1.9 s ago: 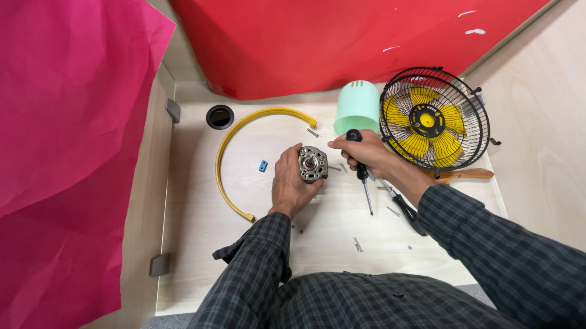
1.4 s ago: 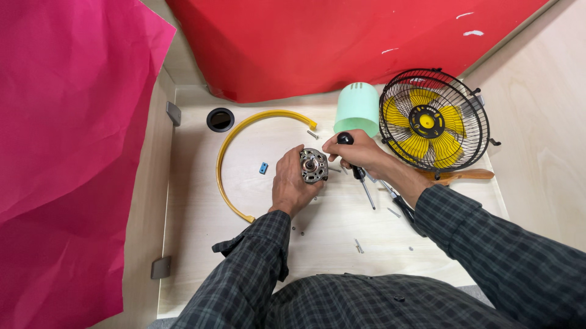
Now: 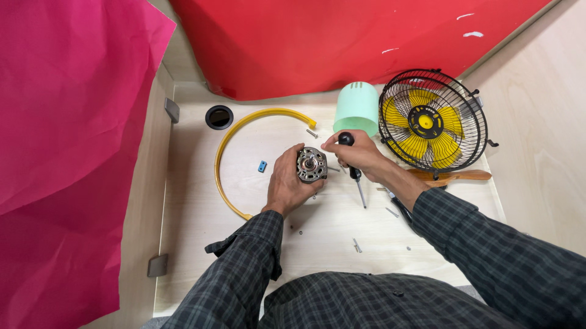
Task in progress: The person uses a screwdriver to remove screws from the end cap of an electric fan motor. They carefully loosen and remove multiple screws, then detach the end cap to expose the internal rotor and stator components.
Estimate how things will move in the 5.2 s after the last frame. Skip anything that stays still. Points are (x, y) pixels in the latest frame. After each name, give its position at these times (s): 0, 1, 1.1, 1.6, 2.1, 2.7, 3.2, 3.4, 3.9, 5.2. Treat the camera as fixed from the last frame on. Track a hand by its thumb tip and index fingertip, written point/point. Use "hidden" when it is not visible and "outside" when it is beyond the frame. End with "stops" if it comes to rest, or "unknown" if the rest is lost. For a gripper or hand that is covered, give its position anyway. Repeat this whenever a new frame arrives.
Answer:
black-handled screwdriver: (354, 171) (351, 158) (347, 162) (363, 176) (354, 165) (350, 168) (349, 165) (349, 166) (355, 162) (355, 179)
long silver screw: (333, 169) (333, 169) (333, 169) (329, 149) (318, 139) (311, 145) (312, 146) (310, 146) (318, 145) hidden
right hand: (325, 148)/(326, 149) (340, 174)/(344, 167) (336, 176)/(341, 170) (335, 154)/(335, 153) (323, 142)/(324, 140) (318, 149)/(320, 145) (317, 146)/(319, 144) (317, 147)/(319, 144) (324, 146)/(325, 143) (324, 153)/(328, 155)

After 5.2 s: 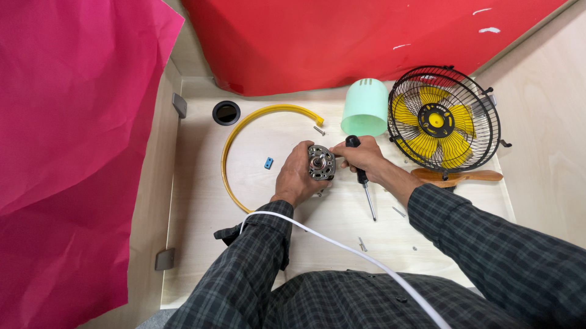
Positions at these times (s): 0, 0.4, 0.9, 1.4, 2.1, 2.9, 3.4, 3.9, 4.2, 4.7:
black-handled screwdriver: (362, 177) (362, 184) (358, 186) (358, 185) (356, 186) (364, 171) (340, 143) (333, 142) (333, 144) (344, 147)
left hand: (330, 188)/(313, 148) (328, 187)/(311, 145) (330, 189)/(310, 147) (330, 189)/(309, 146) (328, 189)/(309, 144) (335, 175)/(297, 147) (330, 175)/(302, 147) (330, 175)/(308, 147) (329, 177)/(305, 149) (331, 181)/(309, 148)
right hand: (331, 150)/(336, 153) (328, 142)/(332, 159) (320, 160)/(326, 162) (319, 159)/(326, 162) (318, 159)/(326, 166) (316, 156)/(336, 144) (315, 159)/(335, 137) (307, 162)/(325, 138) (307, 166)/(323, 142) (317, 155)/(337, 150)

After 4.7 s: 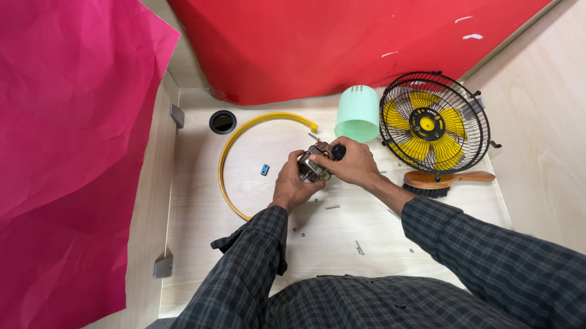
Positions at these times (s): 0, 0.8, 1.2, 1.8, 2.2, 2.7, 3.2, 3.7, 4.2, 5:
black-handled screwdriver: (340, 153) (343, 153) (373, 177) (373, 180) (348, 152) (343, 148) stops
left hand: (327, 186)/(305, 154) (330, 185)/(309, 155) (330, 185)/(308, 151) (330, 186)/(312, 146) (331, 185)/(314, 142) (330, 186)/(314, 146) stops
right hand: (313, 161)/(333, 155) (315, 161)/(333, 160) (335, 148)/(336, 152) (344, 153)/(341, 155) (319, 164)/(332, 157) stops

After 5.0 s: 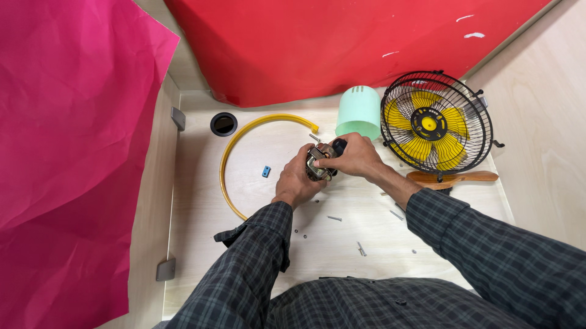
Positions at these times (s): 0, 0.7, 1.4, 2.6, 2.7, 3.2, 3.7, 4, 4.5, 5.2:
black-handled screwdriver: (340, 146) (375, 177) (379, 182) (353, 158) (373, 184) (379, 187) (376, 180) (392, 180) (388, 189) (368, 202)
left hand: (329, 187)/(314, 148) (336, 184)/(313, 140) (334, 185)/(318, 146) (328, 192)/(318, 145) (329, 193)/(315, 144) (328, 190)/(305, 144) (336, 176)/(314, 151) (338, 178)/(316, 150) (281, 165)/(277, 152) (312, 200)/(311, 197)
right hand: (318, 167)/(331, 159) (343, 154)/(337, 152) (350, 162)/(347, 157) (344, 166)/(346, 164) (343, 165)/(347, 166) (349, 172)/(353, 168) (349, 154)/(349, 154) (363, 157)/(364, 158) (356, 174)/(356, 172) (333, 190)/(334, 189)

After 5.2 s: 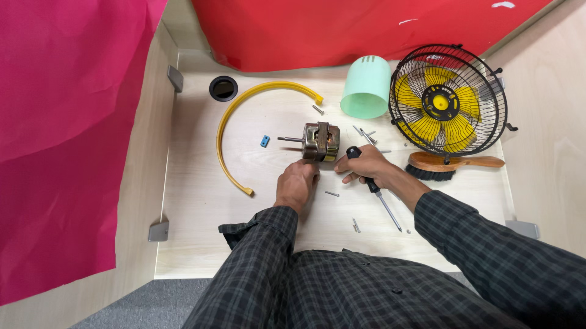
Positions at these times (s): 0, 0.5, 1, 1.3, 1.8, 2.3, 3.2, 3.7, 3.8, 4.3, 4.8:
black-handled screwdriver: (373, 186) (383, 180) (377, 163) (374, 157) (361, 159) (354, 161) (358, 159) (353, 156) stops
left hand: (316, 178)/(314, 175) (344, 165)/(345, 159) (348, 142)/(345, 119) (343, 170)/(320, 114) (339, 167)/(317, 128) (338, 166)/(317, 135) stops
right hand: (338, 170)/(339, 169) (354, 156)/(349, 156) (351, 136)/(351, 135) (345, 130)/(346, 129) (335, 128)/(339, 130) (337, 126)/(337, 128) (333, 125)/(342, 130) (329, 121)/(340, 128) (329, 121)/(339, 129) (332, 122)/(338, 124) (332, 120)/(337, 122)

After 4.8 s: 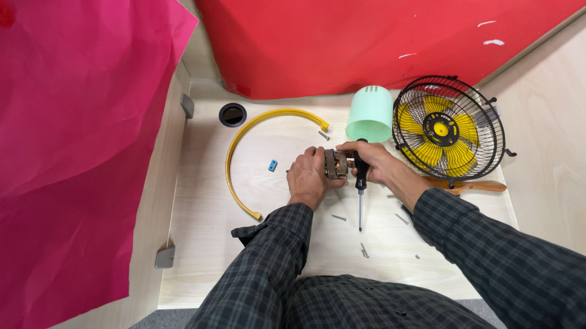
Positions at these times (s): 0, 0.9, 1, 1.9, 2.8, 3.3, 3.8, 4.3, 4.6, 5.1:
left hand: (344, 188)/(322, 159) (346, 188)/(323, 160) (346, 188)/(323, 158) (348, 188)/(324, 161) (349, 177)/(324, 155) stops
right hand: (338, 147)/(343, 148) (339, 149)/(347, 149) (344, 146)/(349, 147) (353, 149)/(358, 144) (341, 146)/(344, 146) stops

